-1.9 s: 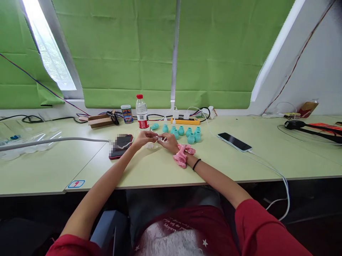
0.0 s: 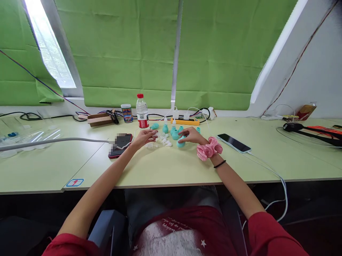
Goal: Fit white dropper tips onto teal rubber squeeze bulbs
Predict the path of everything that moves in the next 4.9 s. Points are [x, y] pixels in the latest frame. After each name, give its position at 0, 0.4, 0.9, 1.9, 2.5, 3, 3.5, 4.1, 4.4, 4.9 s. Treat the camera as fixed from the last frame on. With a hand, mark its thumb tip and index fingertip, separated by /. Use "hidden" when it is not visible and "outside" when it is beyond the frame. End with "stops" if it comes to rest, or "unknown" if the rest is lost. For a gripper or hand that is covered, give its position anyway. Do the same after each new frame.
teal rubber squeeze bulb: [181, 142] [177, 141] [172, 139] [172, 142] [173, 144] [175, 142] [177, 140] [176, 140] [175, 142] [173, 144]
white plastic tip base: [157, 135] [157, 136] [161, 138] [164, 141] [165, 142] [169, 137] [172, 133] [171, 138] [170, 141] [169, 142]
left hand: [156, 133]/[158, 133] [157, 134]/[160, 134] [160, 140]/[162, 138] [163, 142]/[164, 140] [166, 146]/[167, 143] [164, 143]/[166, 135] [163, 145]/[165, 143] [163, 140]/[165, 135] [163, 138]/[166, 139] [164, 141]/[166, 139]
right hand: [179, 142]/[178, 136] [177, 145]/[177, 142] [171, 144]/[169, 138] [169, 146]/[172, 145] [169, 151]/[178, 146] unknown

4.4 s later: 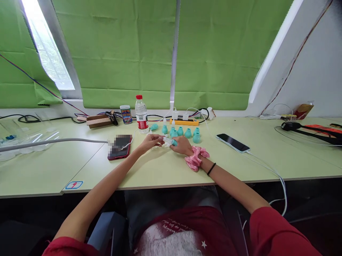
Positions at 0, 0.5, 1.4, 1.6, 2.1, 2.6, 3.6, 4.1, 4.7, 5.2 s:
teal rubber squeeze bulb: [175, 143] [172, 144] [175, 149] [178, 149] [175, 147] [175, 151] [176, 150] [175, 150] [183, 139] [186, 140]
white dropper tip: [165, 139] [163, 141] [163, 141] [164, 143] [164, 142] [163, 145] [163, 143] [163, 143] [179, 128] [188, 131]
left hand: [163, 138]/[166, 139] [163, 142]/[165, 140] [160, 142]/[161, 146] [162, 144]/[161, 148] [162, 141]/[162, 145] [162, 148]/[165, 143] [165, 146]/[167, 141] [162, 144]/[166, 141] [164, 146]/[167, 140] [159, 145]/[163, 145]
right hand: [171, 145]/[174, 146] [169, 147]/[172, 148] [166, 145]/[171, 150] [168, 145]/[168, 150] [166, 145]/[167, 148] [166, 148]/[167, 152] [166, 143]/[165, 148] [167, 145]/[166, 149] [178, 132]/[180, 133] [185, 133]/[188, 132]

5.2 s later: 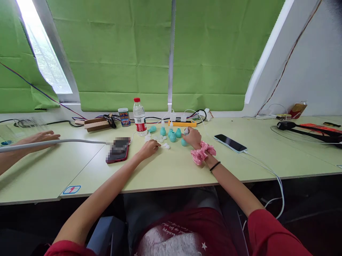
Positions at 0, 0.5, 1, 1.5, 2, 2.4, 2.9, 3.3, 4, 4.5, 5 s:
left hand: [158, 147]/[162, 147] [153, 143]/[158, 142] [152, 142]/[156, 140] [156, 140]/[155, 137] [156, 140]/[155, 138] [156, 140]/[155, 138] [156, 139]/[157, 139] [156, 139]/[157, 139] [156, 138]/[157, 136] stops
right hand: [183, 135]/[186, 133] [162, 149]/[158, 139] [160, 143]/[158, 143] [159, 140]/[159, 138] [159, 142]/[159, 138] [158, 142]/[159, 138] [158, 141]/[159, 138] [157, 142]/[158, 139] [157, 141]/[158, 138] [157, 143]/[157, 140] [161, 138]/[161, 136]

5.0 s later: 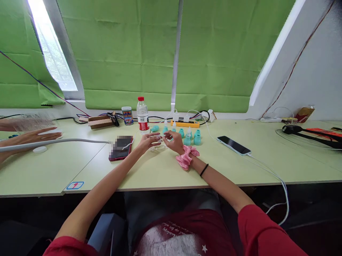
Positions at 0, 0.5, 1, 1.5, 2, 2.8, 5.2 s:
teal rubber squeeze bulb: [197, 140] [197, 140] [196, 140] [197, 135] [167, 153] [168, 147] hidden
left hand: [159, 138]/[160, 134] [159, 137]/[159, 134] [159, 137]/[159, 135] [158, 136]/[158, 134] [157, 136]/[157, 133] [156, 136]/[154, 135] [164, 148]/[166, 145]
right hand: [164, 137]/[164, 136] [208, 120]/[214, 117] [197, 131]/[199, 133] [203, 124]/[200, 129] [160, 142]/[166, 148] [166, 154]/[165, 146] unknown

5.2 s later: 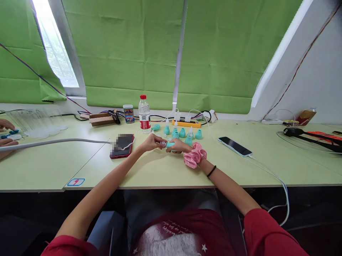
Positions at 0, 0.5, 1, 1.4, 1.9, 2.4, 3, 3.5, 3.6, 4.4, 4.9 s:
teal rubber squeeze bulb: hidden [173, 149] [172, 146] [170, 143] stops
white plastic tip base: [164, 143] [165, 145] [164, 140] [164, 139] [167, 133] [167, 134] [167, 136] [167, 136] [166, 137] [167, 139] hidden
white dropper tip: hidden hidden hidden hidden hidden hidden hidden [160, 143] [160, 143] [163, 136] [163, 137]
left hand: [165, 147]/[168, 144] [166, 149]/[169, 144] [166, 144]/[168, 142] [167, 143]/[168, 143] [161, 145]/[160, 142] [158, 147]/[158, 147] [156, 145]/[159, 145] [158, 144]/[162, 141] [159, 144]/[161, 142] [162, 134]/[162, 136] [162, 135]/[162, 139]

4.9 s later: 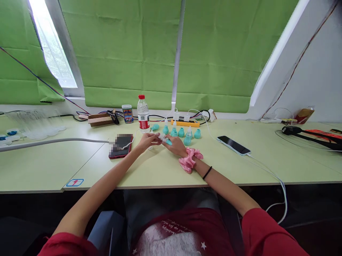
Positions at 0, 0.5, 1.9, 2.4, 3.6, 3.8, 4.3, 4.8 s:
teal rubber squeeze bulb: [169, 142] [169, 143] [172, 148] [171, 148] [170, 146] [172, 146] [203, 139] [195, 142]
white dropper tip: [162, 137] [162, 137] [161, 141] [162, 139] [163, 138] [162, 134] [202, 123] [197, 133]
left hand: [160, 135]/[161, 139] [161, 136]/[161, 139] [161, 138]/[161, 142] [160, 136]/[162, 140] [160, 134]/[164, 138] [158, 129]/[162, 135] [156, 149]/[154, 139] [154, 147]/[158, 144]
right hand: [163, 142]/[164, 139] [163, 141]/[164, 137] [163, 141]/[164, 146] [163, 139]/[161, 144] [164, 134]/[162, 140] [165, 136]/[165, 141] [201, 132]/[199, 131] [195, 136]/[197, 136]

